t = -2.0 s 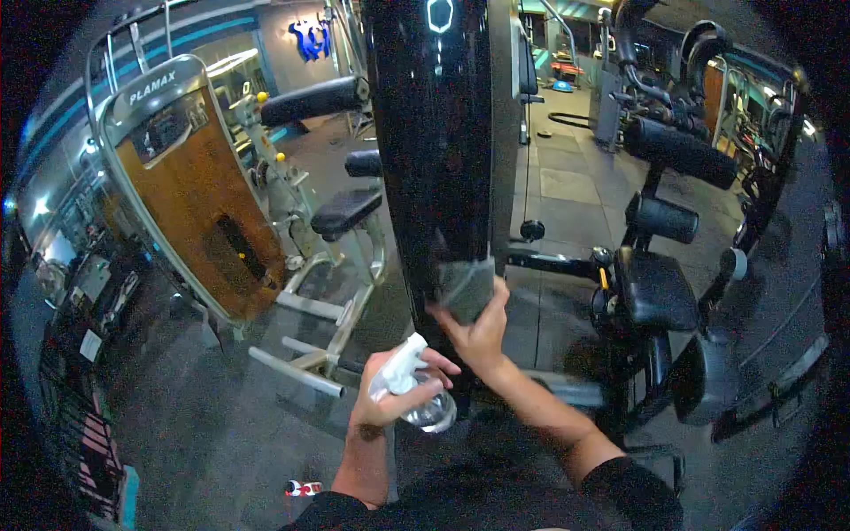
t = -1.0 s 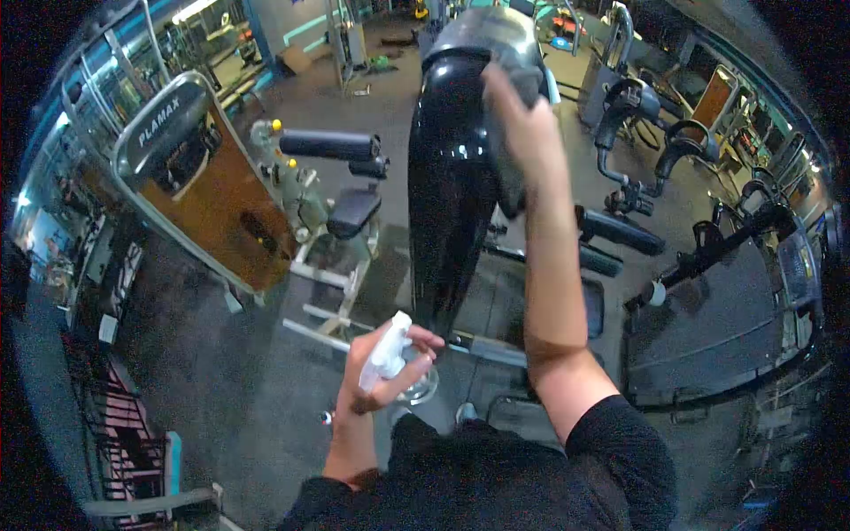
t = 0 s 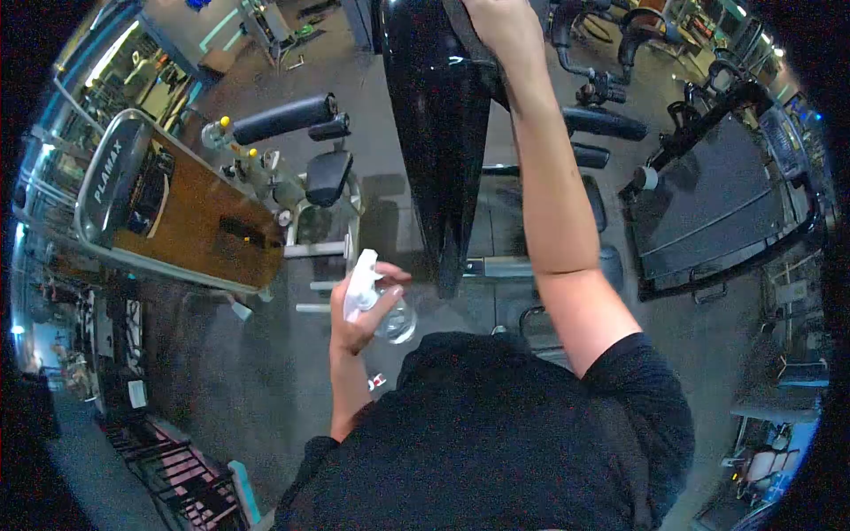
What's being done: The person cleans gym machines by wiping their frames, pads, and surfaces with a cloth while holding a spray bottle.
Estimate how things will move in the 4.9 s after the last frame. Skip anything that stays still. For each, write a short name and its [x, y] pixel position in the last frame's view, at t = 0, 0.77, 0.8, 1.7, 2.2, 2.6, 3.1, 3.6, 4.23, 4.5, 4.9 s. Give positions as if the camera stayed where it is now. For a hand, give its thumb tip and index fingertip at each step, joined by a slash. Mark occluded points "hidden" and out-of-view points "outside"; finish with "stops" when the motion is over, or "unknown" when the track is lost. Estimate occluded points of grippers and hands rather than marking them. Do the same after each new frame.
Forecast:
clear spray bottle with white trigger: [380, 304] [385, 320] [386, 319] [359, 331] [319, 363] [323, 361] [350, 329] [370, 315] [358, 321] [362, 313] [352, 311]
grey cleaning cloth: [475, 46] [471, 53] [474, 48] [438, 79] [376, 33] [436, 157] outside outside [436, 8] outside [403, 6]
left hand: [400, 292]/[396, 273] [400, 304]/[395, 288] [399, 304]/[394, 288] [376, 323]/[373, 306] [329, 352]/[326, 340] [334, 348]/[330, 335] [363, 316]/[358, 302] [385, 299]/[380, 284] [370, 302]/[363, 289] [373, 294]/[366, 279] [365, 295]/[360, 281]
right hand: outside outside/[486, 4] outside/[491, 5] [415, 136]/[410, 90] [376, 24]/[404, 14] [433, 199]/[413, 173] outside [385, 17]/outside [404, 69]/[429, 4] [408, 9]/outside [389, 49]/outside

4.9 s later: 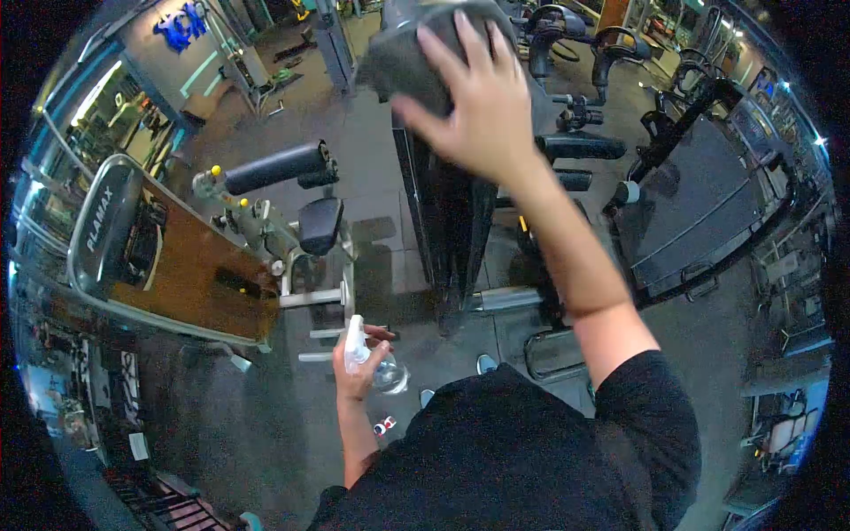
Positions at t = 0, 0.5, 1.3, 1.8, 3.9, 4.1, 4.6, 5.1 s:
clear spray bottle with white trigger: [373, 361] [377, 374] [346, 394] [335, 376] [357, 384] [362, 386] [395, 432] [380, 425]
grey cleaning cloth: [422, 60] [451, 93] [452, 102] [429, 39] hidden [459, 214] [459, 268] [456, 230]
left hand: [385, 344]/[378, 331] [392, 358]/[389, 346] [357, 382]/[353, 370] [348, 363]/[343, 351] [366, 371]/[360, 358] [367, 374]/[360, 365] [394, 421]/[388, 420] [375, 413]/[368, 411]
right hand: [409, 103]/[421, 30] [426, 148]/[456, 80] [415, 140]/[484, 80] [399, 36]/[494, 2] [390, 121]/[412, 86] [419, 237]/[440, 224] [442, 298]/[452, 287] [470, 250]/[458, 236]

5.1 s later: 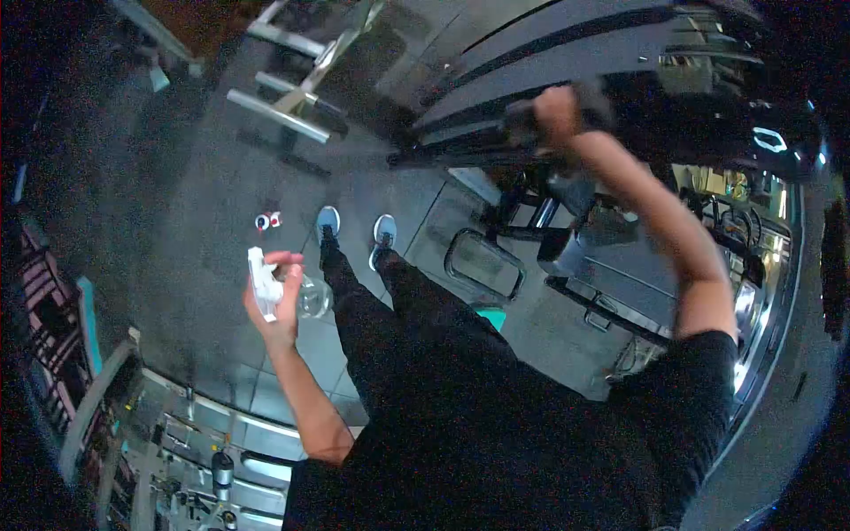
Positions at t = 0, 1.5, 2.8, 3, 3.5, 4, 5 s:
clear spray bottle with white trigger: [291, 291] [288, 276] [344, 270] [359, 282] [394, 290] [363, 276] [396, 287]
grey cleaning cloth: [555, 117] [435, 147] [513, 167] [493, 172] [707, 195] [537, 147] [788, 218]
left hand: [293, 269]/[283, 256] [287, 266]/[280, 262] [347, 251]/[347, 229] [368, 262]/[364, 240] [406, 262]/[408, 238] [388, 249]/[378, 223] [424, 253]/[418, 224]
right hand: [547, 149]/[550, 124] [427, 154]/[425, 141] [491, 161]/[533, 160] [469, 170]/[504, 162] [703, 186]/[729, 186] [554, 138]/[546, 133] [773, 174]/[800, 257]

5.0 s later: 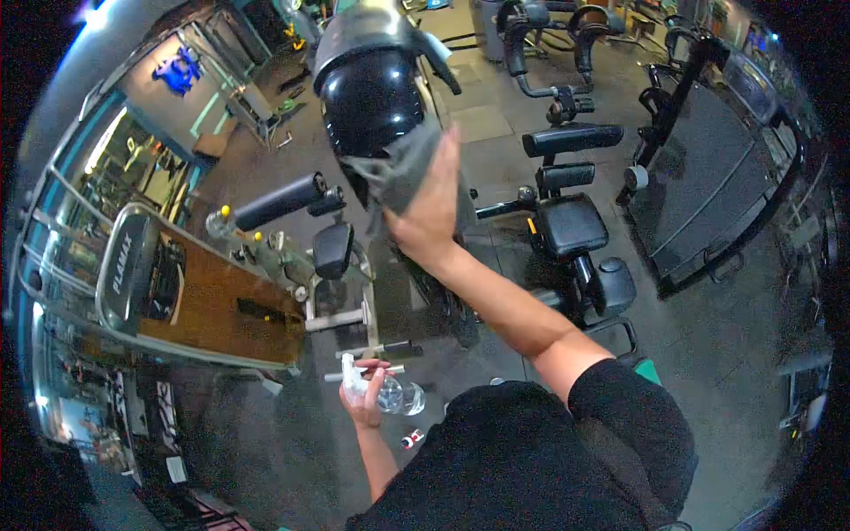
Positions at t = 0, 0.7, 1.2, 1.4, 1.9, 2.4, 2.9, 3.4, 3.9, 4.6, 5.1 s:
clear spray bottle with white trigger: [384, 392] [393, 398] [393, 363] [397, 333] [409, 339] [407, 357] [377, 358] [395, 361] [399, 339] [404, 337] [405, 335]
grey cleaning cloth: [405, 173] [426, 226] [531, 160] [430, 185] [422, 136] [416, 102] [410, 122] [382, 111] [497, 167] [448, 205] [439, 200]
left hand: [380, 371]/[374, 363] [390, 378]/[383, 369] [386, 342]/[378, 333] [386, 313]/[378, 305] [393, 321]/[383, 315] [393, 338]/[387, 333] [364, 337]/[357, 330] [383, 338]/[375, 333] [388, 319]/[376, 311] [393, 315]/[385, 312] [390, 311]/[374, 305]
right hand: [381, 191]/[448, 134] [396, 261]/[438, 200] [541, 156]/[507, 165] [426, 194]/[432, 157] [395, 90]/[391, 78] [401, 96]/[398, 81] [423, 104]/[425, 99] [385, 101]/[379, 94] [499, 167]/[493, 148] [443, 239]/[427, 218] [431, 240]/[418, 223]

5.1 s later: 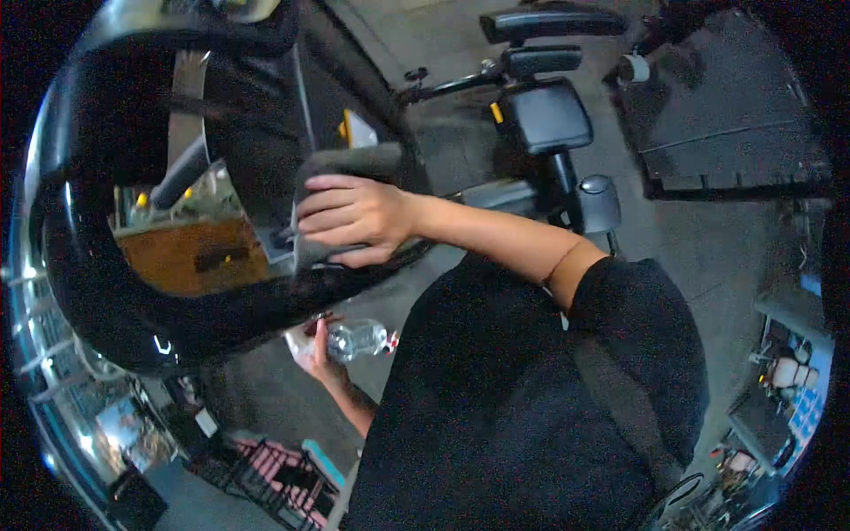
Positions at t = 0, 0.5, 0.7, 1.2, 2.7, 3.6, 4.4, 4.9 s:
clear spray bottle with white trigger: [343, 340] [349, 339] [347, 339] [356, 350] [351, 369] [351, 362] [346, 354] [348, 337]
grey cleaning cloth: [339, 192] [323, 160] [324, 175] [307, 153] [373, 134] [338, 33] [360, 76] [379, 58]
left hand: [321, 320]/[304, 311] [325, 324]/[311, 313] [323, 324]/[304, 315] [333, 335]/[319, 330] [319, 372]/[309, 363] [317, 364]/[312, 354] [318, 346]/[318, 343] [324, 324]/[305, 315]
right hand: [336, 263]/[314, 242] [306, 212]/[306, 192] [328, 237]/[313, 213] [313, 183]/[302, 122] [375, 115]/[375, 132] [350, 20]/[345, 12] [354, 105]/[360, 64] [391, 51]/[387, 37]

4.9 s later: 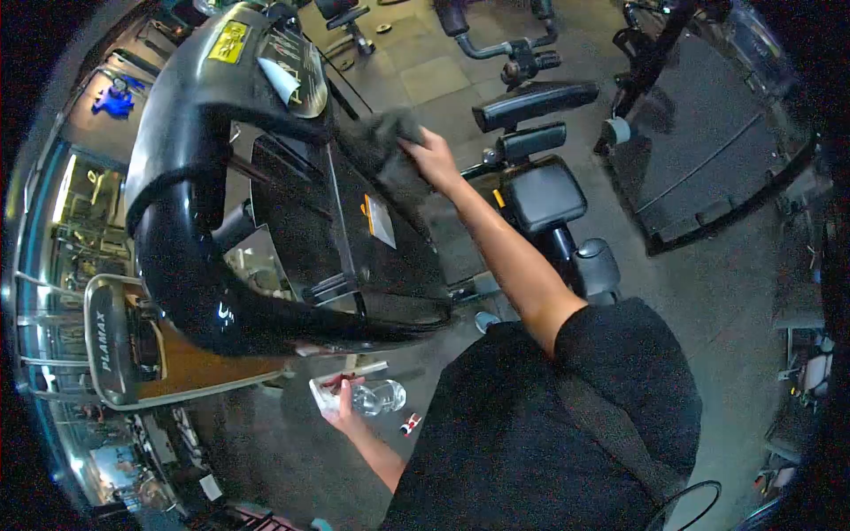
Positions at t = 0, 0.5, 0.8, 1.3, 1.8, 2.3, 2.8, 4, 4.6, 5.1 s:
clear spray bottle with white trigger: [364, 396] [376, 441] [393, 463] [428, 496] [518, 525] [509, 530] [535, 478] [559, 423] [600, 417] [598, 421]
grey cleaning cloth: [389, 150] [549, 338] [543, 380] [635, 398] [632, 434] [679, 408] [723, 322] [747, 248] [630, 348] [612, 358]
left hand: [342, 382]/[324, 374] [368, 424]/[362, 418] [391, 447]/[384, 441] [427, 483]/[420, 476] [521, 514]/[516, 509] [512, 520]/[507, 516] [539, 463]/[529, 458] [567, 402]/[557, 398] [627, 399]/[608, 387] [621, 405]/[606, 405]
right hand: [399, 144]/[395, 131] [557, 320]/[551, 321] [555, 366]/[548, 366] [652, 391]/[654, 373] [654, 425]/[641, 419] [705, 412]/[695, 395] [737, 317]/[739, 303] [764, 265]/[754, 243] [656, 309]/[639, 312] [636, 319]/[620, 325]

